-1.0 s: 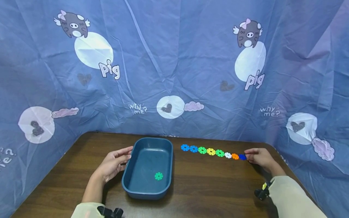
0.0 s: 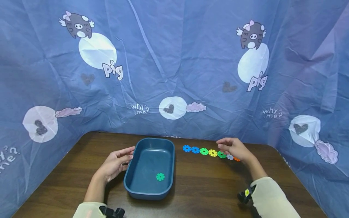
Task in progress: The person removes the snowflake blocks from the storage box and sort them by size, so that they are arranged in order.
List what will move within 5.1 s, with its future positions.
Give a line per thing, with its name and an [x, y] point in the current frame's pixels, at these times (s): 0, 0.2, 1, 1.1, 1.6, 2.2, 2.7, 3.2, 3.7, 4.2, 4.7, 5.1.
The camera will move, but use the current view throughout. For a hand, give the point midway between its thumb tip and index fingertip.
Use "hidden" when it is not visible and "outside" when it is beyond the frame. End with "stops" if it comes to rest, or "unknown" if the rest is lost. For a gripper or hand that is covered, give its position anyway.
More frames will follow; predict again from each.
teal-green snowflake block: [160, 177] [160, 177] [160, 177] [160, 177] [160, 177] [159, 177] [157, 176] [157, 176] [156, 174] [156, 169] [170, 153] [191, 146]
right hand: [214, 143] [204, 142] [169, 149] [164, 150] [155, 166] [156, 174] [155, 173] [154, 174] [156, 174] [154, 165] [169, 150] [189, 143]

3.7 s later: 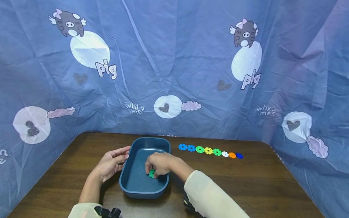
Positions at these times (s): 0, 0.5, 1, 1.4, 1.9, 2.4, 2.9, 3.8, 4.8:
teal-green snowflake block: [152, 173] [152, 168] [165, 152] [187, 145] [215, 142] [237, 147] [245, 153] [246, 155] [245, 156]
right hand: [151, 173] [150, 164] [165, 149] [185, 142] [210, 139] [232, 144] [242, 150] [244, 152] [245, 151]

